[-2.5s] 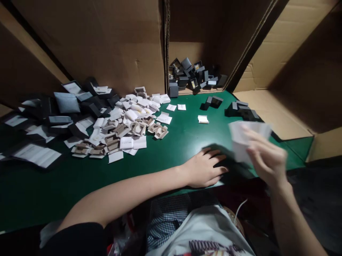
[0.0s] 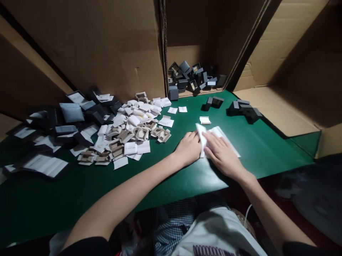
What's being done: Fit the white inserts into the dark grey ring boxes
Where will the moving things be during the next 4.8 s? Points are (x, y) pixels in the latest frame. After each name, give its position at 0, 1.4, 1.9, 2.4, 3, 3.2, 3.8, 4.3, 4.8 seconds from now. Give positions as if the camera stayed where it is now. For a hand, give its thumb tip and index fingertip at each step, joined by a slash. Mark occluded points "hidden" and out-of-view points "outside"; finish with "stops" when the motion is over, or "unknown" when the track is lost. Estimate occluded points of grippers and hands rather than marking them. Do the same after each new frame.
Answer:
white tissue cloth: (215, 141) hidden (303, 139) (302, 127) stops
dark grey ring box: (213, 103) (213, 103) (213, 103) (213, 103) (213, 103) (213, 103) (211, 104) (209, 106) (203, 103)
white lid insert: (167, 123) (167, 123) (167, 123) (167, 123) (167, 123) (167, 123) (186, 125) (187, 126) (185, 124)
white lid insert: (166, 118) (166, 118) (166, 118) (166, 118) (166, 118) (166, 118) (182, 120) (185, 122) (185, 120)
white folded ring insert with flaps: (163, 135) (163, 135) (163, 135) (163, 135) (163, 135) (163, 135) (165, 131) (161, 130) (159, 129)
left hand: (203, 147)/(208, 142) (204, 132)/(207, 133) (204, 135)/(208, 136) (202, 137)/(208, 139) (198, 144)/(202, 145) (190, 136)/(194, 135) (188, 135)/(194, 128) (185, 131)/(186, 125) (182, 125)/(183, 120)
right hand: (206, 148)/(203, 134) (290, 137)/(292, 134) (287, 143)/(291, 149) (255, 127)/(253, 125) (200, 119)/(196, 119) (204, 117)/(199, 118) (206, 113)/(204, 108) (209, 110)/(210, 106) (206, 115)/(202, 112)

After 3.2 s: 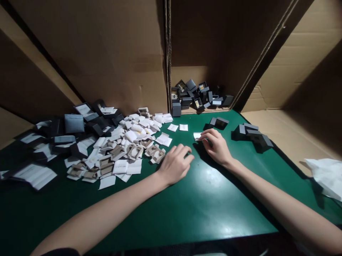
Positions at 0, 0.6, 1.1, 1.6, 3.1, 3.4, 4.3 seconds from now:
dark grey ring box: (217, 124) (214, 126) (212, 128) (205, 126) (194, 143) (194, 144) (193, 147)
white lid insert: (165, 142) (185, 148) (186, 148) (184, 146) (187, 151) (188, 151) (190, 150)
white lid insert: (164, 137) (181, 141) (184, 143) (185, 141) hidden hidden hidden
left hand: (188, 161)/(192, 160) (185, 158)/(194, 152) (183, 154)/(185, 147) (180, 147)/(182, 141) (179, 150)/(179, 153) (181, 151)/(181, 153) (191, 161)/(188, 133)
right hand: (206, 140)/(200, 141) (208, 136)/(207, 130) (212, 133)/(214, 128) (207, 139)/(203, 136) (197, 151)/(193, 147) (196, 154)/(192, 152) (198, 151)/(197, 148)

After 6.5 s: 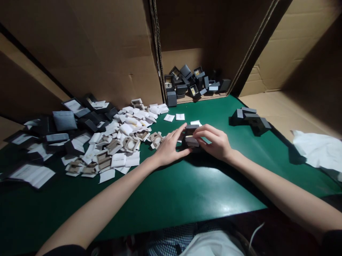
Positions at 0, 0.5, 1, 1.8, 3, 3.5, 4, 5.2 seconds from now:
dark grey ring box: (191, 137) (192, 137) (192, 137) (192, 136) (196, 130) (196, 131) (198, 126) (198, 126)
white lid insert: (192, 142) (192, 140) (192, 141) (191, 141) (195, 129) (195, 129) hidden hidden
white folded ring insert with flaps: (156, 141) (156, 141) (156, 141) (156, 141) (156, 141) (158, 145) (190, 142) (193, 144)
left hand: (191, 150)/(188, 124) (192, 150)/(188, 124) (192, 150)/(188, 124) (192, 150)/(187, 123) (148, 125)/(154, 120) (154, 148)/(163, 141) (187, 140)/(193, 141) (188, 150)/(194, 144)
right hand: (199, 137)/(194, 141) (198, 135)/(194, 138) (198, 134)/(196, 136) (204, 142)/(192, 143) (206, 136)/(194, 136) (206, 136)/(194, 136) (200, 142)/(195, 137) (192, 153)/(189, 141)

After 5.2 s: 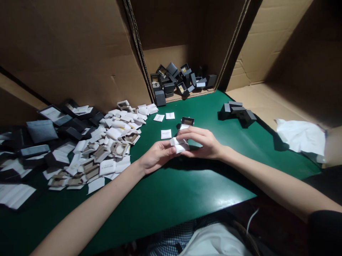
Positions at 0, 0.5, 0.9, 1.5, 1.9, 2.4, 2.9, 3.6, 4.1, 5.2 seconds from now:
dark grey ring box: (186, 124) (186, 124) (186, 124) (180, 146) (176, 133) (175, 136) (178, 136) stops
white folded ring insert with flaps: (180, 144) (189, 125) (188, 127) (184, 139) (184, 138) (183, 139) (181, 142) (178, 143) (176, 143) (173, 142)
left hand: (178, 150)/(184, 144) (166, 137)/(165, 131) (165, 136)/(163, 130) (178, 149)/(178, 145) (176, 147)/(173, 147) (177, 151)/(174, 138) (178, 152)/(179, 131) (176, 151)/(177, 128) (172, 149)/(173, 125) (172, 147)/(172, 147)
right hand: (182, 153)/(178, 141) (191, 131)/(189, 122) (188, 134)/(185, 126) (186, 144)/(180, 137) (188, 142)/(182, 134) (185, 144)/(181, 136) (182, 149)/(177, 140) (183, 147)/(175, 142) (185, 140)/(182, 141) (181, 142)/(182, 143)

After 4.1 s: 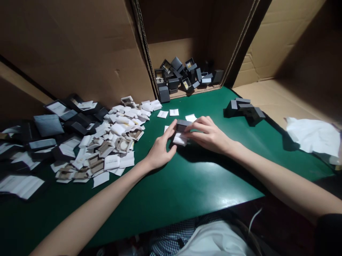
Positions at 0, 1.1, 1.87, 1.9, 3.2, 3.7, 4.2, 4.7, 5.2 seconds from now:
white folded ring insert with flaps: (180, 139) (178, 139) (180, 139) (180, 139) (182, 139) (182, 135) (180, 133) (178, 135) (177, 136)
left hand: (176, 146)/(178, 121) (176, 144)/(176, 144) (179, 144)/(180, 144) (178, 144)/(181, 144) (182, 143)/(184, 144) (179, 142)/(186, 137) (177, 140)/(183, 135) (179, 142)/(172, 117) (177, 142)/(173, 120)
right hand: (190, 137)/(186, 138) (186, 139)/(187, 139) (189, 138)/(189, 139) (189, 138)/(189, 139) (189, 136)/(187, 139) (191, 132)/(187, 131) (187, 139)/(184, 139) (187, 139)/(184, 141) (183, 143)/(180, 142)

